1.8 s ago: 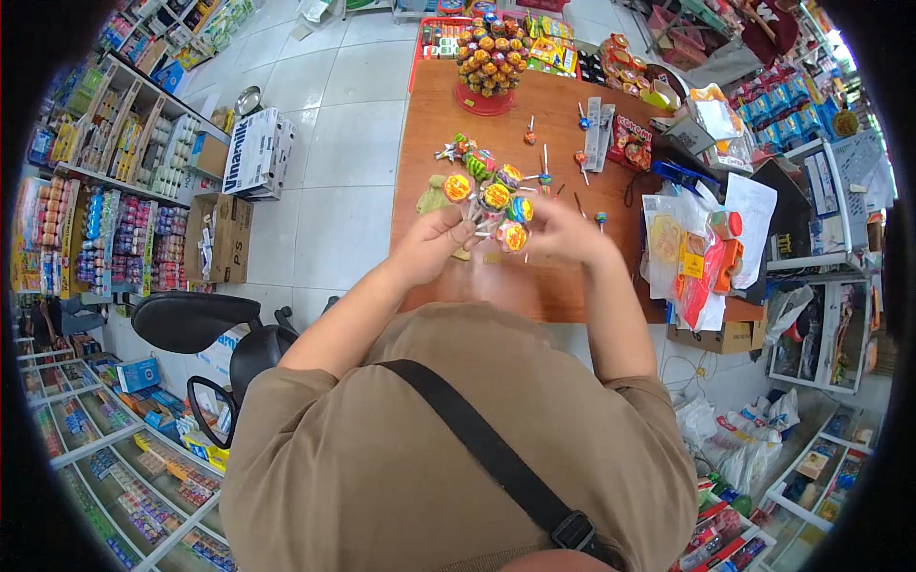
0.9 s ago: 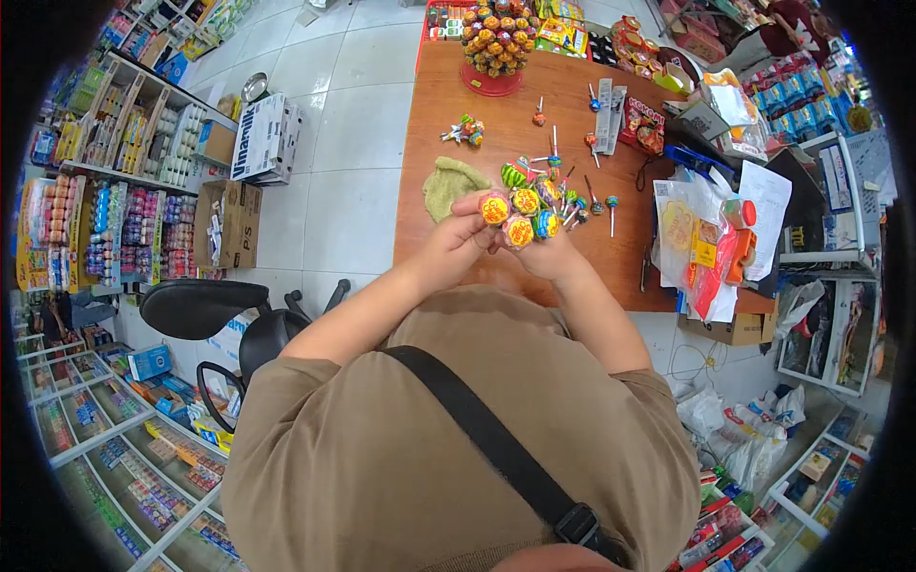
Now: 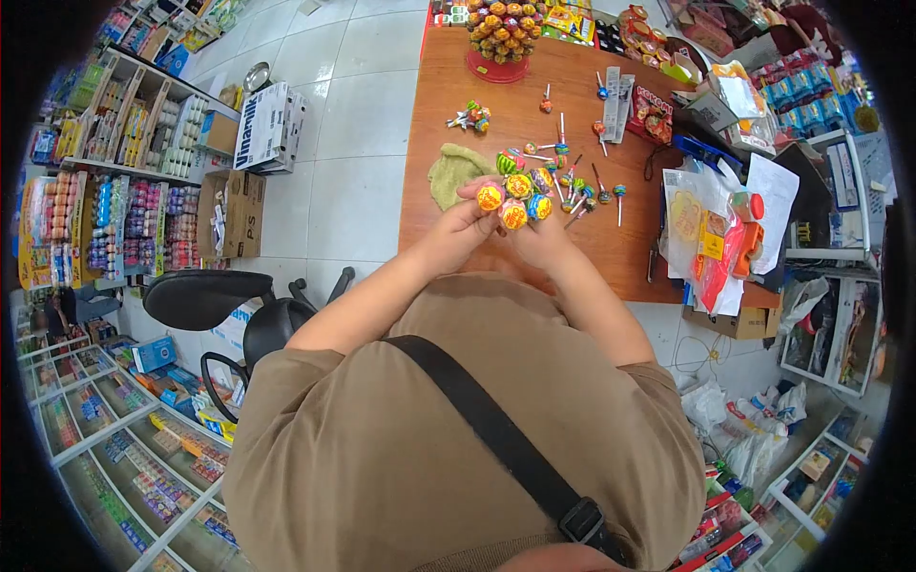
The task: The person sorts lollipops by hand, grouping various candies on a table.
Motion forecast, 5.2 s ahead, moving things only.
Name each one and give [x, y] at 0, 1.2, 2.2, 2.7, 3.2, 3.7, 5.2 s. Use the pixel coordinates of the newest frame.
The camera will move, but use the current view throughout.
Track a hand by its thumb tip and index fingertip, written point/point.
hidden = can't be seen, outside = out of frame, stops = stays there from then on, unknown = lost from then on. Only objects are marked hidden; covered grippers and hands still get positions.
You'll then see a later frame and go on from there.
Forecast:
bunch of colorful lollipops: [514, 202] hidden [475, 267] [461, 269] [459, 264] [462, 264] [470, 265]
left hand: [497, 212]/[514, 211] [484, 259]/[478, 248] [471, 273]/[474, 267] [474, 269]/[477, 272] [473, 262]/[480, 267] [469, 263]/[485, 262] [483, 261]/[486, 272]
right hand: [493, 202]/[477, 192] [497, 256]/[499, 257] [480, 270]/[476, 258] [488, 263]/[479, 255] [491, 253]/[476, 247] [491, 251]/[474, 243] [496, 262]/[492, 251]

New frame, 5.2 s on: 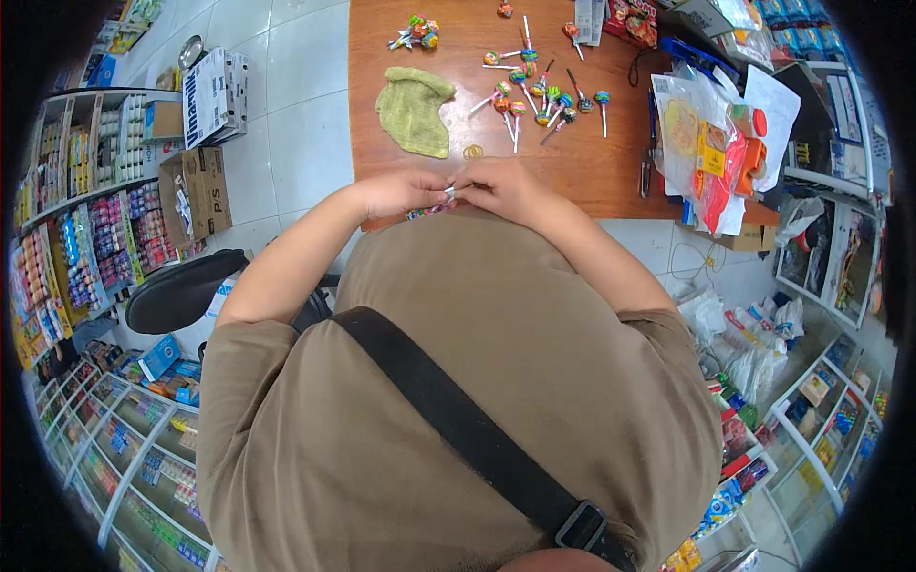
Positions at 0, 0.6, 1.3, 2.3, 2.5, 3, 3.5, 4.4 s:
bunch of colorful lollipops: [434, 204] [429, 192] [424, 185] [364, 179] [369, 180] [377, 193] [388, 159] [436, 169]
left hand: [448, 198]/[455, 208] [437, 187]/[443, 197] [425, 168]/[438, 174] [357, 169]/[372, 168] [367, 169]/[381, 172] [379, 185]/[387, 183] [385, 147]/[402, 134] [406, 176]/[422, 153]
right hand: [464, 197]/[457, 185] [487, 155]/[484, 149] [480, 152]/[481, 147] [373, 155]/[376, 152] [376, 160]/[379, 156] [401, 113]/[414, 121] [384, 142]/[382, 86] [396, 124]/[391, 113]

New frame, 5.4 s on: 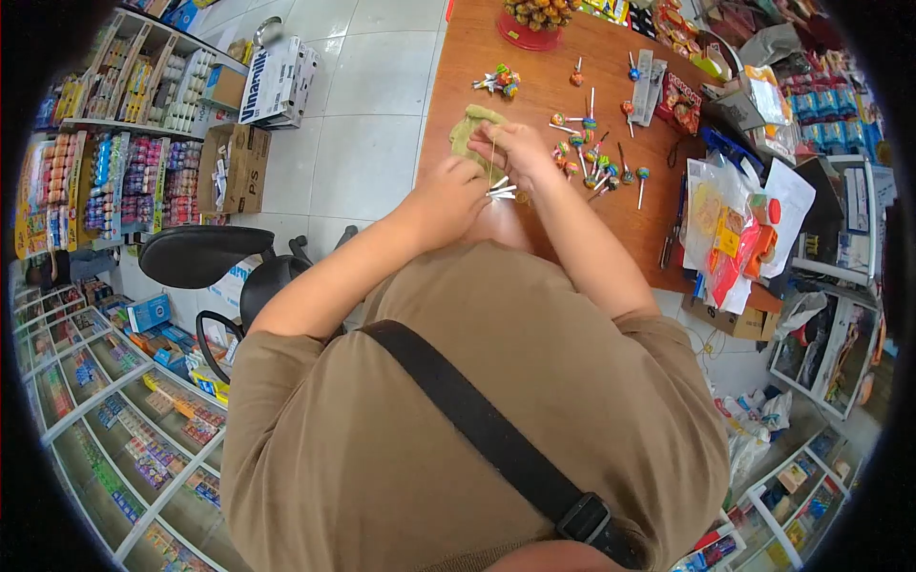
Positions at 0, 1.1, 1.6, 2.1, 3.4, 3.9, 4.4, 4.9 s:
bunch of colorful lollipops: [487, 192] [307, 189] [389, 221] [488, 263] [530, 264] [519, 273] [528, 276] [542, 292]
left hand: [483, 197]/[482, 191] [296, 171]/[315, 172] [443, 242]/[444, 227] [488, 266]/[495, 262] [533, 268]/[544, 261] [510, 247]/[527, 246] [534, 265]/[534, 266] [555, 289]/[547, 293]
right hand: [485, 125]/[477, 130] [303, 159]/[302, 144] [440, 220]/[432, 212] [466, 202]/[470, 212] [503, 215]/[492, 183] [510, 246]/[506, 177] [526, 246]/[535, 188] [543, 271]/[559, 208]

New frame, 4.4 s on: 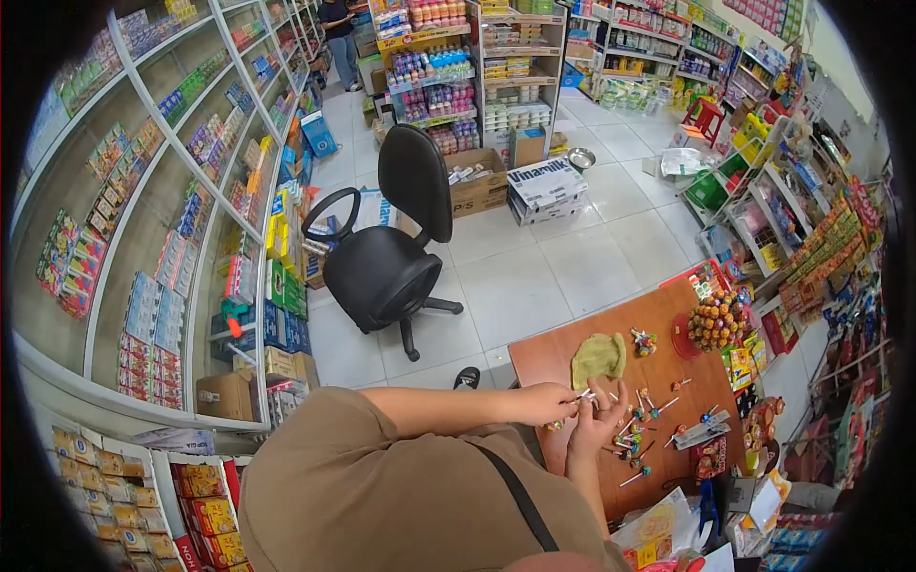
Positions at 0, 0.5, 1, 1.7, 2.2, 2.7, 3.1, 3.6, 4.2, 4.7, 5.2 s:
bunch of colorful lollipops: [564, 413] [561, 425] [580, 436] [601, 405] [587, 353] [567, 300] [557, 289] [589, 298] [626, 350] [637, 358] [625, 343]
thin yellow rubber band: hidden hidden hidden [617, 382] [612, 337] [594, 312] [580, 294] hidden hidden hidden hidden
left hand: [576, 409]/[570, 414] [570, 429]/[560, 431] [573, 441]/[583, 434] [612, 387]/[616, 399] [604, 336]/[600, 355] [587, 291]/[581, 310] [576, 276]/[570, 297] [601, 261]/[606, 293] [640, 319]/[643, 341] [634, 327]/[631, 344] [622, 357]/[648, 336]
right hand: [582, 399]/[617, 381] [576, 417]/[617, 398] [591, 418]/[614, 385] [630, 382]/[635, 364] [613, 334]/[647, 321] [590, 287]/[632, 277] [576, 299]/[580, 286] [591, 317]/[588, 308] [627, 362]/[622, 355] [639, 366]/[629, 353] [621, 357]/[612, 363]

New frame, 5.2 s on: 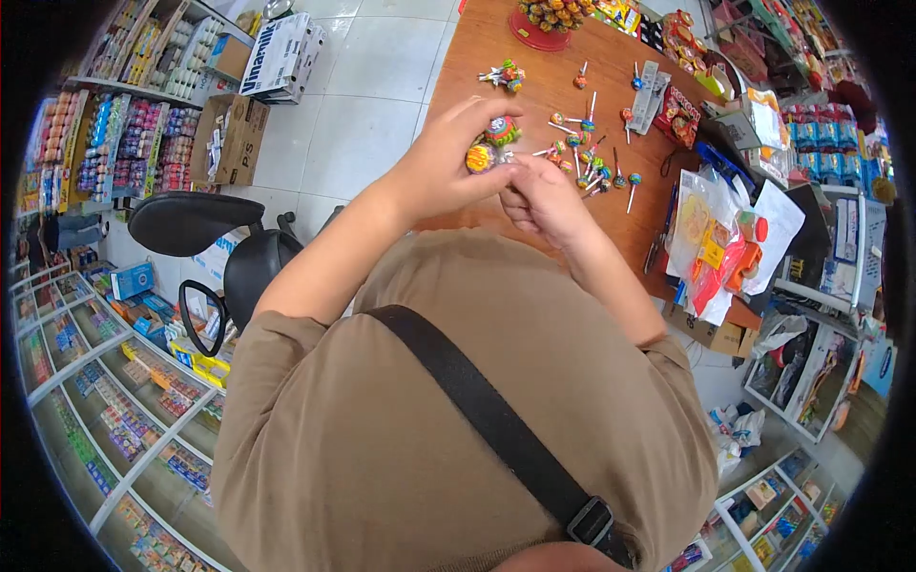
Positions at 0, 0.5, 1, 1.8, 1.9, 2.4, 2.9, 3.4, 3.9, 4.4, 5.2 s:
bunch of colorful lollipops: [494, 146] [465, 137] [468, 144] [501, 138] [505, 148] [479, 178] [490, 171] [488, 189] [492, 185] [488, 176] [490, 148]
left hand: [510, 172]/[514, 111] [471, 136]/[478, 108] [460, 140]/[477, 118] [501, 167]/[507, 101] [506, 174]/[514, 121] [496, 212]/[490, 147] [495, 180]/[490, 96] [503, 196]/[515, 154] [501, 255]/[523, 139] [509, 218]/[516, 140] [495, 214]/[498, 89]
right hand: [507, 161]/[505, 180] [487, 169]/[472, 179] [478, 184]/[482, 153] [504, 165]/[477, 170] [502, 172]/[477, 168] [491, 188]/[476, 170] [493, 179]/[475, 157] [479, 202]/[461, 184] [477, 208]/[460, 184] [480, 204]/[457, 185] [512, 176]/[488, 195]

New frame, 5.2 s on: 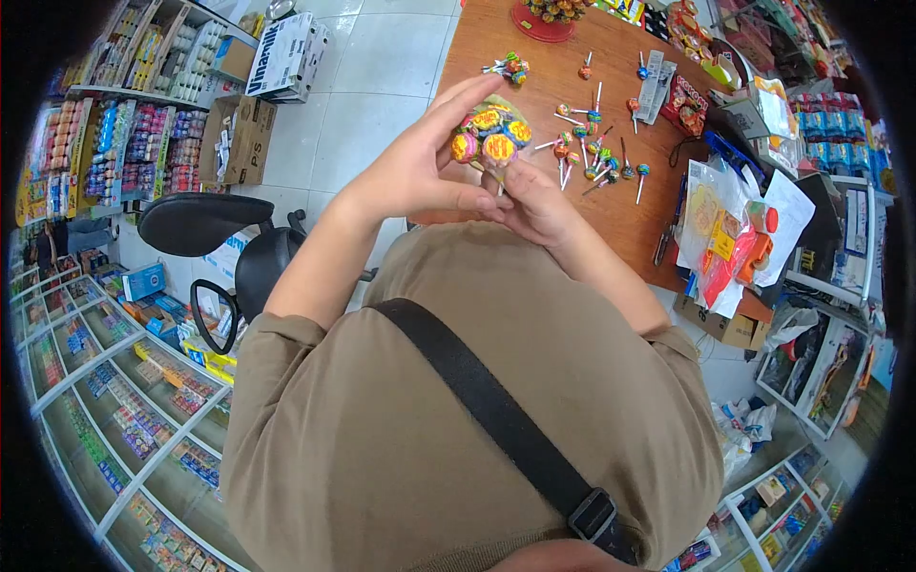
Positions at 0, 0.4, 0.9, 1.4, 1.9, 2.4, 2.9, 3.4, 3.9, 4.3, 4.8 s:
bunch of colorful lollipops: [491, 140] [475, 156] [462, 162] [435, 161] [438, 156] [461, 179] [463, 181] [488, 200] [445, 126] [451, 138] [476, 156]
thin yellow rubber band: hidden hidden [479, 179] [452, 161] [455, 153] [467, 192] [479, 187] [504, 216] [467, 127] [481, 142] [501, 164]
thin yellow rubber band: hidden hidden hidden hidden hidden [496, 142] [481, 159] [515, 134] [496, 127] [480, 121] [491, 121]
left hand: [496, 206]/[497, 81] [494, 178]/[499, 146] [458, 131]/[469, 144] [423, 130]/[435, 142] [426, 123]/[440, 136] [457, 136]/[487, 141] [464, 145]/[477, 160] [490, 161]/[499, 178] [422, 100]/[441, 100] [468, 131]/[467, 122] [450, 122]/[473, 128]
right hand: [515, 167]/[491, 187] [506, 169]/[494, 198] [501, 157]/[484, 179] [530, 184]/[532, 181] [528, 175]/[531, 176] [497, 152]/[498, 142] [487, 162]/[494, 156] [538, 98]/[523, 110] [494, 145]/[498, 101] [468, 138]/[471, 101] [492, 83]/[463, 94]

